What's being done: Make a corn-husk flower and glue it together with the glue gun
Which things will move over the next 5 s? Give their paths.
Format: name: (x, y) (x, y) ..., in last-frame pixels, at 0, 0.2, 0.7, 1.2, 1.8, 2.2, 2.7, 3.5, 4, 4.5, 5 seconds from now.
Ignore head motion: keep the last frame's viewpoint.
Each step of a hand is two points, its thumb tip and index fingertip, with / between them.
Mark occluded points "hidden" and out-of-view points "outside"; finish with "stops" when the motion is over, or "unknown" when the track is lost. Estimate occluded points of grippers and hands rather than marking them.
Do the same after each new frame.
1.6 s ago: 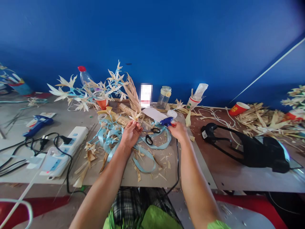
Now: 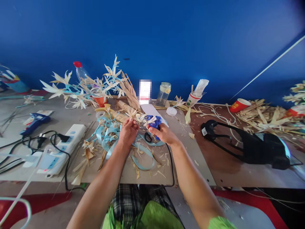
blue hot glue gun: (154, 123) (154, 122) (153, 122) (151, 123) (151, 123) (152, 123) (152, 123) (166, 117) (161, 121) (169, 120) (169, 120)
small corn-husk flower: (132, 114) (132, 114) (132, 113) (131, 114) (131, 113) (131, 113) (132, 114) (136, 116) (142, 119) (153, 126) (154, 127)
left hand: (134, 119)/(132, 120) (134, 119)/(132, 120) (135, 119)/(133, 120) (134, 118)/(132, 120) (133, 118)/(132, 120) (134, 118)/(132, 120) (134, 118)/(132, 120) (137, 120)/(134, 120) (142, 123)/(140, 122) (151, 130)/(149, 128) (151, 130)/(149, 129)
right hand: (149, 128)/(148, 128) (149, 127)/(147, 128) (148, 127)/(147, 128) (147, 129)/(147, 130) (146, 128)/(146, 129) (147, 128)/(146, 129) (147, 128)/(146, 128) (161, 120)/(166, 120) (162, 120)/(164, 115) (156, 122)/(154, 125) (157, 120)/(154, 125)

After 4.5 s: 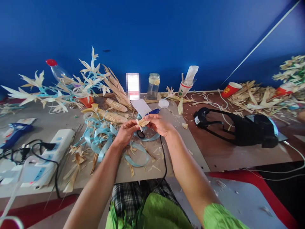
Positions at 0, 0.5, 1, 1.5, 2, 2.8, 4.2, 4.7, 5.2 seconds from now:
small corn-husk flower: (142, 122) (144, 123) (135, 117) (135, 117) (135, 115) (134, 115) (129, 111) (125, 110) (120, 112)
left hand: (140, 126)/(139, 124) (140, 127)/(139, 126) (134, 122)/(132, 121) (135, 122)/(133, 121) (136, 123)/(135, 122) (135, 123)/(134, 124) (131, 119)/(130, 120) (130, 118)/(129, 119) (127, 117)/(125, 119)
right hand: (145, 118)/(144, 120) (145, 115)/(143, 121) (137, 121)/(137, 121) (133, 122)/(135, 122) (137, 120)/(137, 121) (135, 121)/(135, 123) (137, 120)/(137, 112) (153, 110)/(153, 107) (148, 116)/(146, 117)

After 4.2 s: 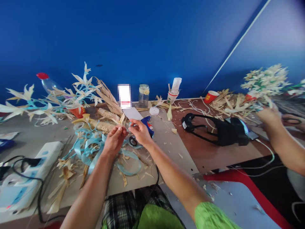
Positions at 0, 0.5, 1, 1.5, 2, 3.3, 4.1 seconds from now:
small corn-husk flower: (121, 120) (118, 119) (113, 121) (107, 120) (107, 120) hidden (105, 118)
tangled light blue ribbon: (96, 145) (96, 145) (96, 145) (96, 145) (97, 146) (98, 141) (109, 135)
left hand: (123, 128)/(123, 128) (122, 127)/(121, 127) (120, 126)/(117, 127) (113, 124)/(114, 125) (113, 125)/(115, 125) unknown
right hand: (130, 128)/(130, 121) (145, 118)/(144, 115) (140, 124)/(138, 125) (125, 145)/(126, 141) (129, 157)/(133, 155) (135, 124)/(134, 120) (158, 113)/(155, 118)

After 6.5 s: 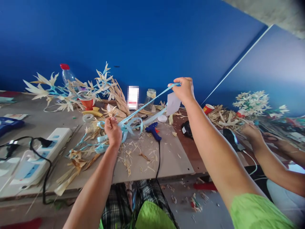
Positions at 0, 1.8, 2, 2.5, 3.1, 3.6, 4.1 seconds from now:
small corn-husk flower: (111, 112) (121, 111) (129, 117) (139, 121) (127, 117) (117, 113) (135, 121)
tangled light blue ribbon: (131, 125) (140, 130) (148, 128) (154, 129) (162, 121) (203, 124) (163, 134)
white paper sheet: (173, 104) (156, 123) (146, 127) (150, 128) (141, 124) (134, 106) (142, 120)
left hand: (112, 117)/(115, 121) (123, 116)/(125, 120) (132, 120)/(131, 123) (139, 126)/(138, 130) (130, 122)/(128, 126) (120, 117)/(121, 121) (135, 126)/(134, 129)
right hand: (169, 84)/(172, 82) (166, 116)/(161, 117) (155, 113)/(152, 115) (162, 101)/(155, 105) (199, 94)/(195, 95) (249, 102)/(241, 108) (194, 110)/(180, 100)

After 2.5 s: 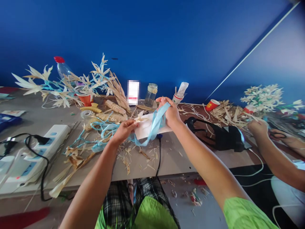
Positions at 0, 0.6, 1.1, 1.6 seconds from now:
small corn-husk flower: (139, 118) (125, 113) (114, 110) (133, 118)
tangled light blue ribbon: (153, 126) (163, 118) (208, 121) (162, 135)
white paper sheet: (150, 125) (141, 121) (134, 102) (142, 116)
left hand: (138, 123)/(138, 127) (129, 118)/(127, 123) (119, 114)/(119, 118) (134, 123)/(133, 126)
right hand: (162, 96)/(156, 100) (204, 88)/(200, 90) (263, 97)/(253, 104) (200, 107)/(183, 95)

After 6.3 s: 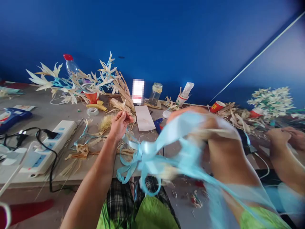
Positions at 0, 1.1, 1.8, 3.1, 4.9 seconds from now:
small corn-husk flower: (124, 107) (134, 113) (130, 112) (143, 121) hidden
tangled light blue ribbon: (160, 151) (142, 149) (141, 145) (147, 147) (158, 143)
left hand: (126, 111)/(126, 115) (137, 120)/(136, 123) (134, 117)/(134, 120) (143, 131)/(143, 135) unknown
right hand: (183, 118)/(181, 127) (162, 104)/(161, 110) (147, 114)/(146, 119) (167, 107)/(161, 112) (228, 115)/(230, 119)

